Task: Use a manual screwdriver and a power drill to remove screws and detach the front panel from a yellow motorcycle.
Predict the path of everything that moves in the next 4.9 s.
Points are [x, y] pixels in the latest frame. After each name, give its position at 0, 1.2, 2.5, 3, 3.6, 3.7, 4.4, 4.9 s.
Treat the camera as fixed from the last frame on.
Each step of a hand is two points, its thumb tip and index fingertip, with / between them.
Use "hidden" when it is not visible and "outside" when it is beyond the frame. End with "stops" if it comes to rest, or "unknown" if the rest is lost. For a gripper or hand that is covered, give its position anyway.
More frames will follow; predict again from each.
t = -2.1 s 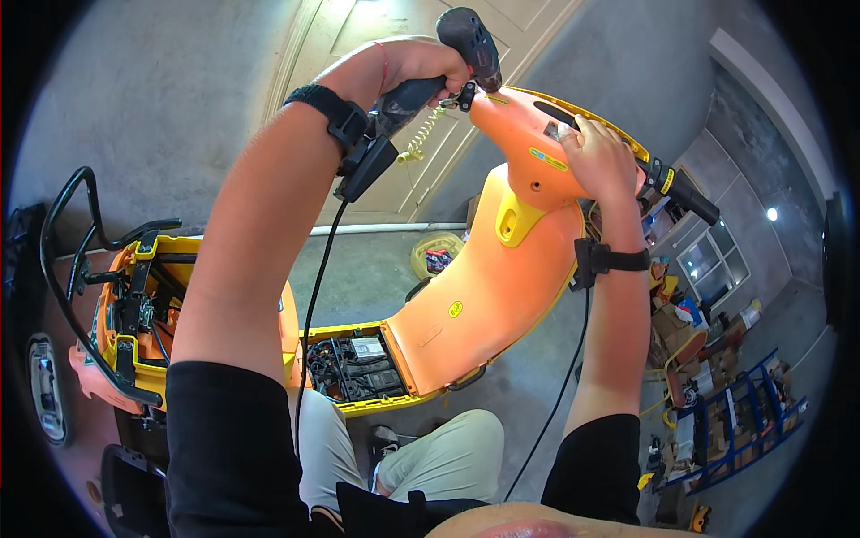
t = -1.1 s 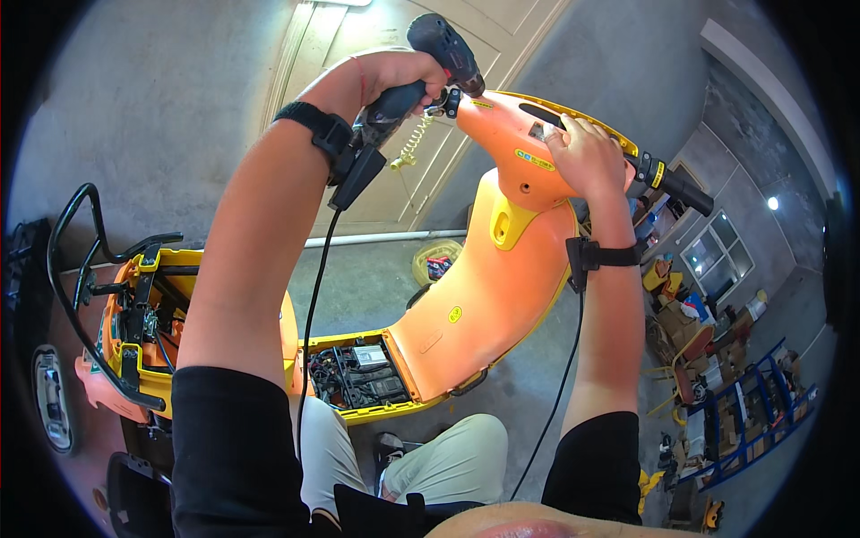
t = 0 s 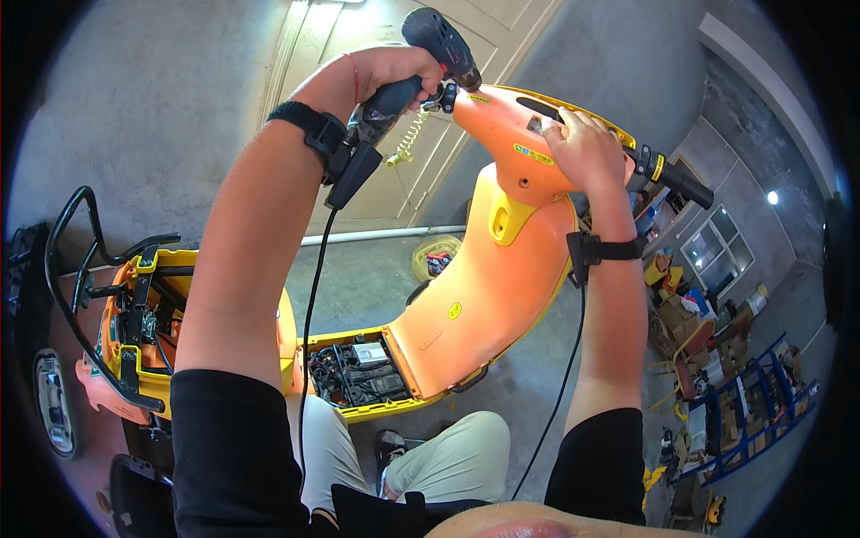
blue cordless power drill: [425, 63] [405, 55] [344, 222] [359, 227] [479, 308] [478, 302] [385, 254] [326, 247]
orange handlebar dashboard cover: [531, 139] [532, 141] [511, 159] [537, 264] [569, 371] [567, 378] [508, 390] [429, 373]
left hand: [437, 86]/[432, 93] [416, 83]/[423, 88] [370, 259]/[380, 230] [391, 245]/[393, 216] [503, 329]/[513, 307] [496, 322]/[506, 304] [407, 278]/[411, 246] [354, 253]/[367, 226]
right hand: [553, 121]/[569, 109] [553, 121]/[568, 108] [567, 206]/[570, 117] [582, 319]/[597, 239] [588, 405]/[614, 364] [593, 405]/[613, 369] [531, 410]/[538, 382] [451, 393]/[445, 362]

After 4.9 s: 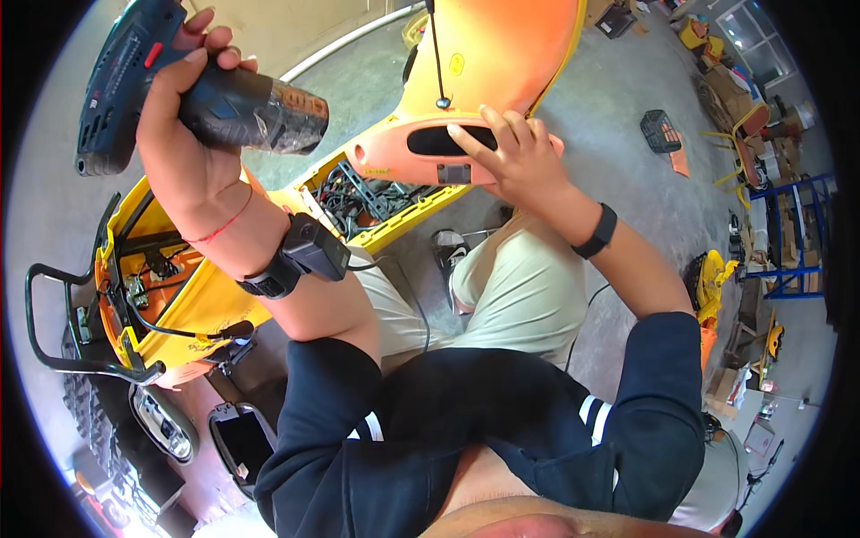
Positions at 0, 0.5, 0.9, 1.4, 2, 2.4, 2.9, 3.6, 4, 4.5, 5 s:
blue cordless power drill: [161, 83] [131, 114] [166, 99] [261, 86] [360, 137] [357, 135] [359, 135] [398, 156] stops
orange handlebar dashboard cover: [446, 151] [412, 122] [409, 126] [455, 128] [473, 106] [467, 95] [455, 96] [430, 99] [438, 109] stops
left hand: [192, 59]/[211, 18] [146, 94]/[168, 43] [187, 67]/[210, 28] [280, 43]/[266, 31] [381, 123]/[380, 108] [376, 123]/[374, 109] [381, 125]/[378, 105] [405, 144]/[406, 120] stops
right hand: [484, 169]/[456, 130] [451, 140]/[419, 105] [442, 163]/[421, 115] [498, 177]/[505, 110] [532, 129]/[494, 115] [528, 117]/[484, 108] [514, 114]/[474, 105] [480, 149]/[461, 108] [533, 162]/[533, 113] [542, 168]/[541, 153] [540, 167]/[540, 153]

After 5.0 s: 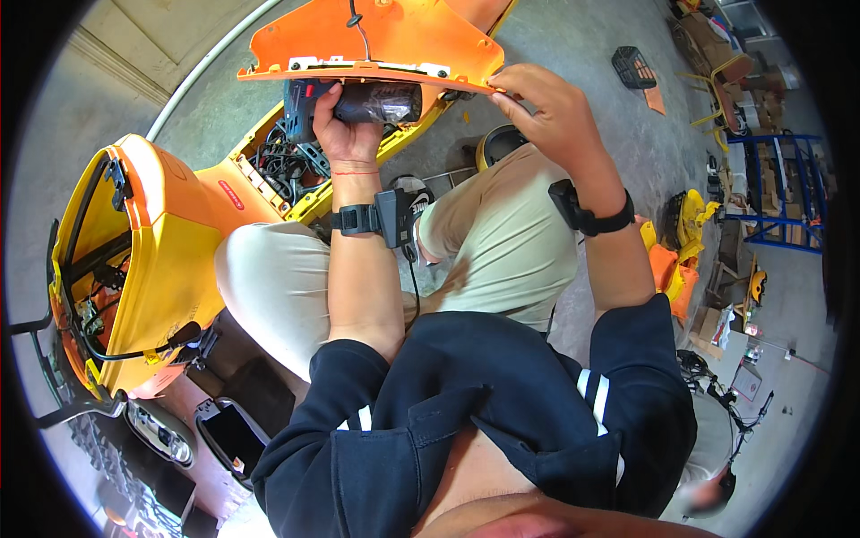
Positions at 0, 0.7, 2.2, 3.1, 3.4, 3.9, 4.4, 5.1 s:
blue cordless power drill: [331, 102] [328, 109] [344, 106] [343, 107] [339, 105] [338, 108] [343, 107] [306, 111]
orange handlebar dashboard cover: [374, 47] [365, 44] [378, 51] [384, 58] [379, 59] [377, 57] [377, 58] [358, 58]
left hand: [332, 88]/[334, 62] [335, 92]/[337, 67] [350, 93]/[350, 75] [352, 95]/[356, 79] [350, 96]/[354, 78] [344, 98]/[349, 81] [343, 95]/[348, 81] [318, 99]/[327, 79]

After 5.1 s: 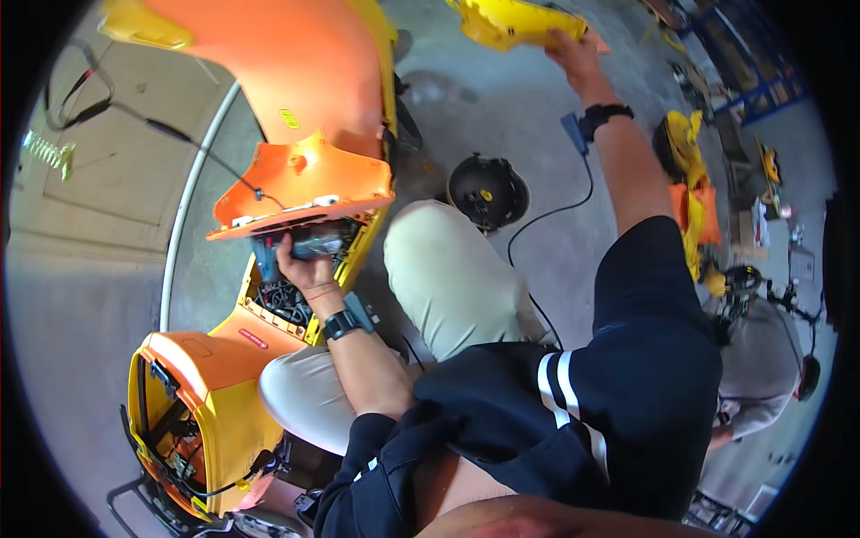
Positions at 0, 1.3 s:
orange handlebar dashboard cover: [304, 186] [243, 165]
yellow handlebar front panel: [517, 22] [495, 131]
right hand: [557, 31]/[559, 30] [538, 139]/[536, 133]

